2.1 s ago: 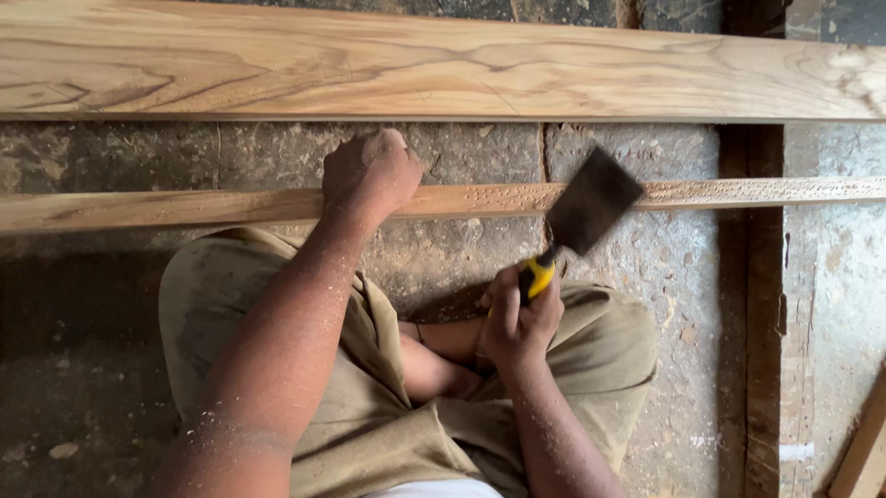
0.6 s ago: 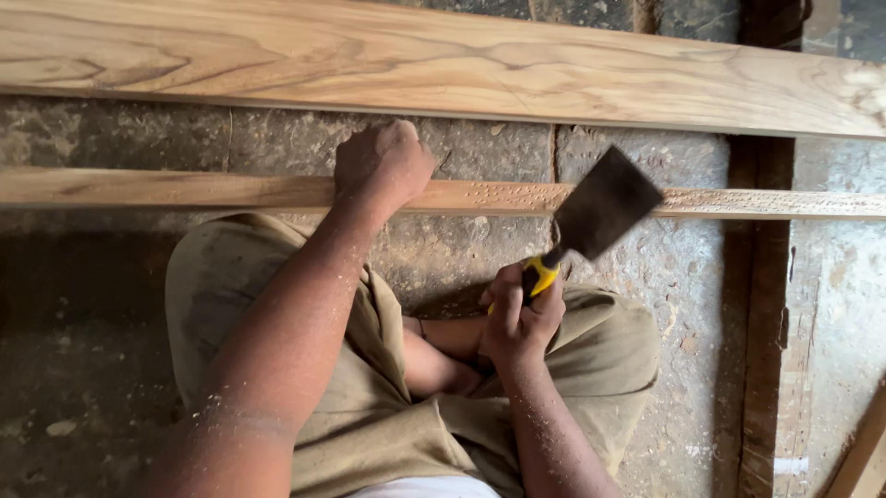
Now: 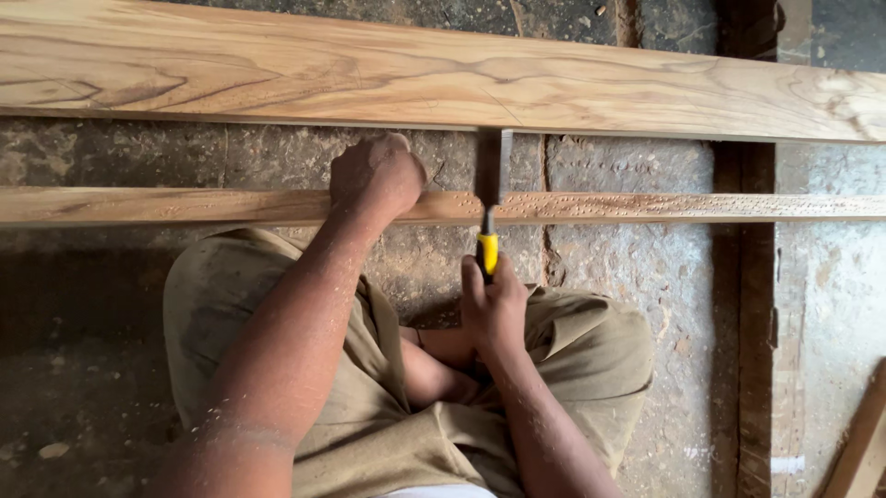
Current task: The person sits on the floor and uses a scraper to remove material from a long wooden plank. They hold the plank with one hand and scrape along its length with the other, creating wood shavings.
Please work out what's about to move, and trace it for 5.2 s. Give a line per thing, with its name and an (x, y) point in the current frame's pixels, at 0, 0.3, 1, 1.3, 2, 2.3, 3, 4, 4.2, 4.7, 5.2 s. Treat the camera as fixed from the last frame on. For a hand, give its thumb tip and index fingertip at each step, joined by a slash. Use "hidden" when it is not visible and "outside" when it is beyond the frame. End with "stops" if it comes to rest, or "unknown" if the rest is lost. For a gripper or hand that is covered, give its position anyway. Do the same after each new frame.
wide chisel with yellow and black handle: (490, 210) (497, 234) (536, 247) (545, 240) (538, 225) (492, 215) (482, 231) (552, 242) (566, 234) (568, 260) (552, 252)
long narrow wooden plank: (443, 208) (441, 209) (431, 211) (434, 207) (434, 207) (437, 210) (440, 209) (437, 211) (452, 209) (491, 211) (469, 211)
left hand: (408, 163)/(402, 178) (395, 150)/(375, 170) (389, 161)/(374, 187) (394, 158)/(379, 180) (397, 151)/(380, 182) (392, 157)/(375, 182) (393, 153)/(377, 184) (406, 221)/(366, 171) (381, 241)/(341, 214) (467, 229)/(426, 205) (403, 223)/(405, 216)
right hand: (471, 267)/(479, 271) (473, 275)/(479, 272) (489, 273)/(491, 270) (494, 278)/(495, 280) (493, 275)/(491, 275) (479, 277)/(484, 281) (473, 284)/(487, 283) (506, 282)/(506, 279) (515, 273)/(516, 274) (523, 283)/(519, 284) (510, 266)/(514, 269)

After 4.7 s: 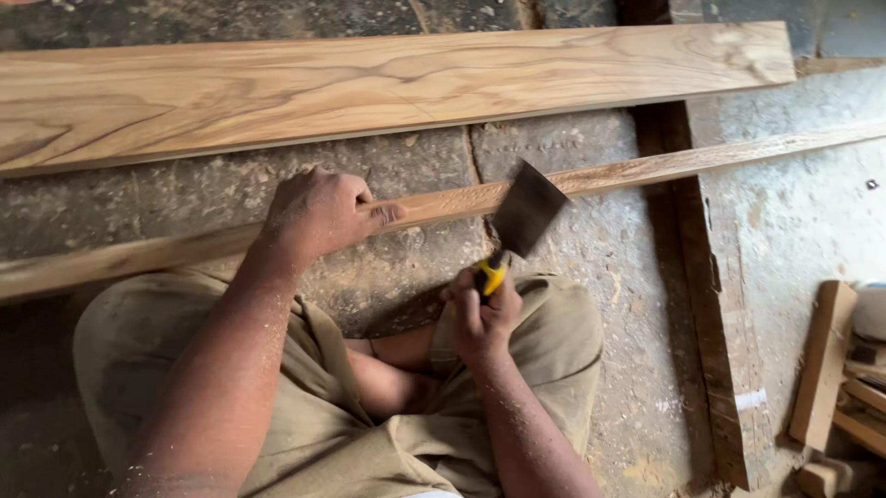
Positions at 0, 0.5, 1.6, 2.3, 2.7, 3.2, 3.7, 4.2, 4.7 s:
wide chisel with yellow and black handle: (509, 246) (494, 240) (511, 227) (486, 212) (502, 214) (517, 230) (456, 216) (468, 214) (507, 228)
long narrow wooden plank: (429, 208) (410, 209) stops
left hand: (406, 229)/(362, 209) (344, 231)/(345, 223) (354, 232)/(351, 222) (356, 233)/(351, 214) (349, 234)/(346, 220) (350, 231)/(350, 220) (351, 235)/(345, 221) (355, 232)/(351, 215) (358, 230)/(353, 218)
right hand: (468, 276)/(465, 277) (454, 261)/(459, 262) (467, 258)/(470, 260) (465, 256)/(473, 259) (468, 253)/(469, 251) (470, 256)/(470, 258) (457, 257)/(465, 262) (451, 260)/(457, 260) (460, 256)/(465, 258)

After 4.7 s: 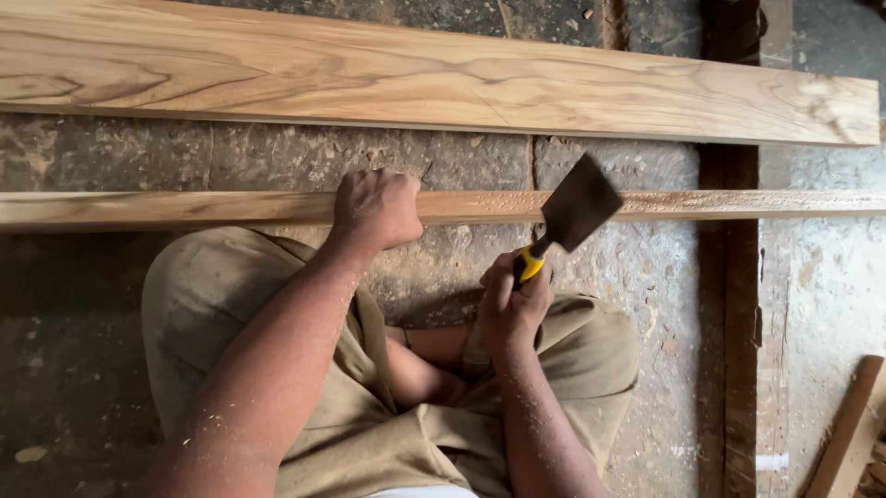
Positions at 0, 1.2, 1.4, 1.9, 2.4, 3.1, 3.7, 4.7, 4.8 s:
wide chisel with yellow and black handle: (552, 237) (540, 251) (499, 214) (537, 223) (486, 220) (542, 253) (499, 218) (470, 219) (481, 210)
right hand: (502, 258)/(506, 260) (495, 265)/(498, 268) (480, 263)/(486, 264) (489, 256)/(494, 259) (473, 263)/(481, 267) (498, 266)/(499, 265) (478, 265)/(478, 266) (464, 263)/(475, 265) (467, 261)/(477, 262)

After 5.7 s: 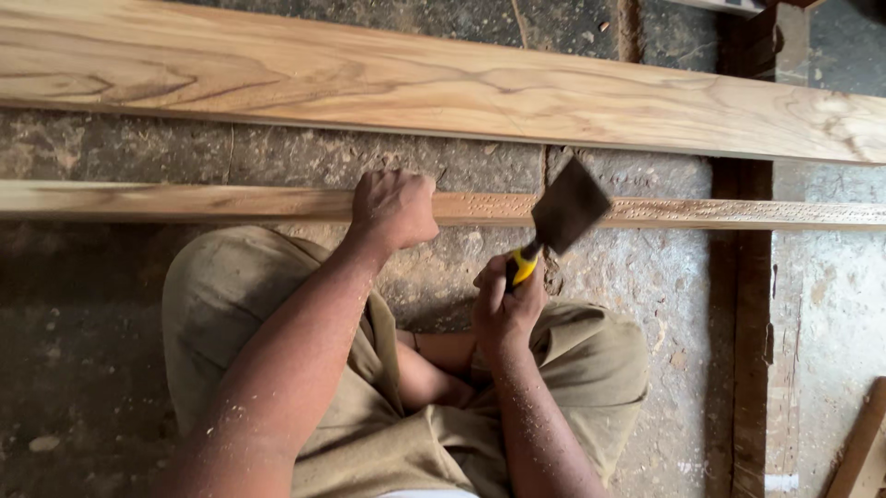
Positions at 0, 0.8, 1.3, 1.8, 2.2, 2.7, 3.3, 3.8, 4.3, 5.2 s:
wide chisel with yellow and black handle: (545, 239) (546, 246) (471, 215) (488, 209) (496, 218) (540, 233) (459, 223) (502, 221) (527, 235) (455, 211)
long narrow wooden plank: (464, 208) (467, 207) (459, 207) (460, 201) (461, 208) (458, 213) (438, 207) stops
left hand: (419, 221)/(413, 208) (420, 220)/(416, 210) (417, 217)/(414, 211) (417, 214)/(413, 207) (408, 219)/(405, 208) (391, 217)/(378, 193) (383, 223)/(370, 211) (390, 223)/(369, 207) stops
right hand: (495, 264)/(497, 265) (496, 266)/(494, 268) (468, 255)/(477, 263) (475, 260)/(485, 258) (474, 261)/(479, 262) (490, 271)/(490, 273) (458, 263)/(467, 269) (477, 264)/(482, 266) (477, 264)/(475, 259) (451, 257)/(464, 263)

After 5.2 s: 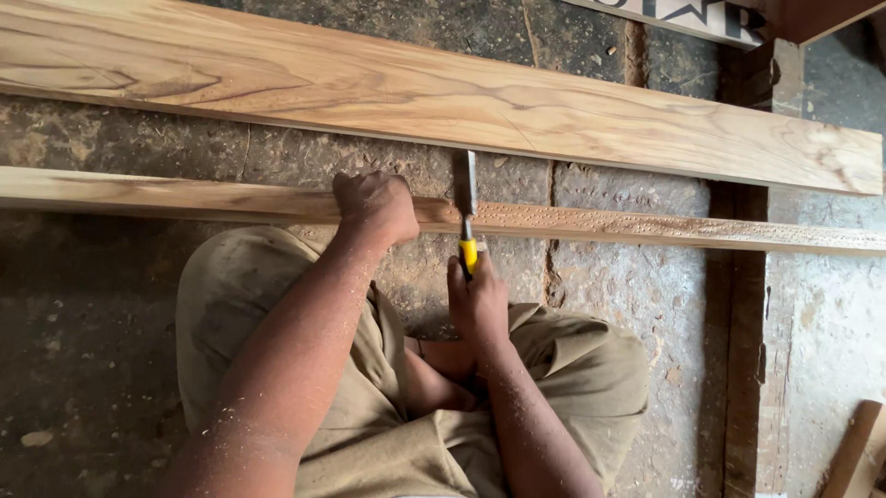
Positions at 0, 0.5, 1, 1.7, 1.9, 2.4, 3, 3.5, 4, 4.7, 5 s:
wide chisel with yellow and black handle: (468, 219) (501, 229) (524, 250) (566, 238) (599, 263) (560, 245) (520, 247) (543, 240) (585, 263) (551, 237) (530, 223)
long narrow wooden plank: (450, 216) (456, 215) (457, 214) (480, 214) (483, 220) (477, 217) (479, 221) (475, 223) (477, 219) (476, 223) (480, 215)
left hand: (405, 231)/(388, 213) (401, 229)/(387, 214) (406, 225)/(387, 208) (400, 219)/(402, 216) (438, 227)/(445, 220) (439, 173)/(417, 187) (441, 175)/(418, 185) (438, 172)/(416, 182) (437, 180)/(413, 189) stops
right hand: (463, 262)/(474, 269) (475, 269)/(478, 272) (477, 269)/(475, 271) (524, 272)/(517, 278) (548, 287)/(540, 285) (522, 276)/(521, 277) (502, 276)/(509, 280) (518, 278)/(518, 278) (530, 271)/(527, 272) (518, 265)/(516, 264) (512, 264)/(516, 271)

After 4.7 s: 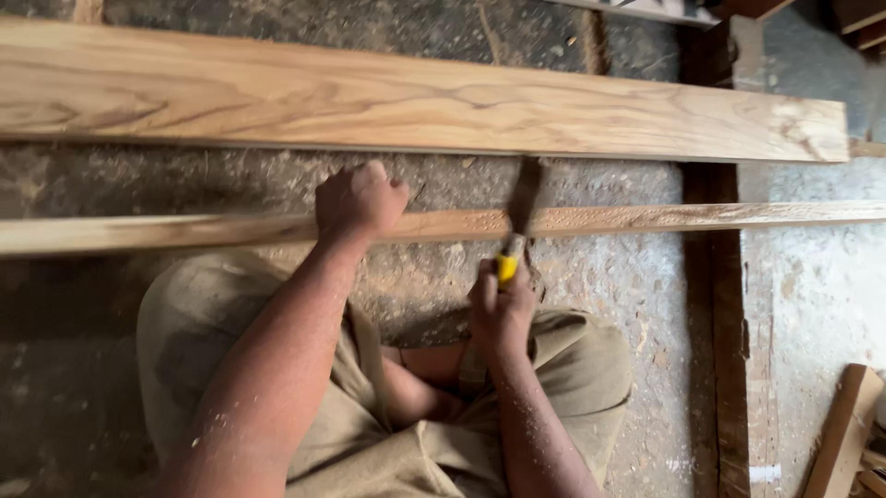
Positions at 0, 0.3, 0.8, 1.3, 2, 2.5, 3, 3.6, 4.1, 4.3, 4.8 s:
wide chisel with yellow and black handle: (518, 232) (497, 220) (543, 241) (529, 263) (530, 244) (493, 246) (482, 221) (493, 243) (470, 229) (511, 255) (464, 228)
right hand: (488, 264)/(486, 263) (484, 263)/(488, 269) (499, 272)/(498, 274) (489, 274)/(487, 281) (486, 268)/(484, 267) (472, 276)/(477, 281) (471, 269)/(474, 278) (469, 267)/(469, 271) (462, 277)/(465, 280) (475, 276)/(470, 277) (458, 270)/(464, 280)

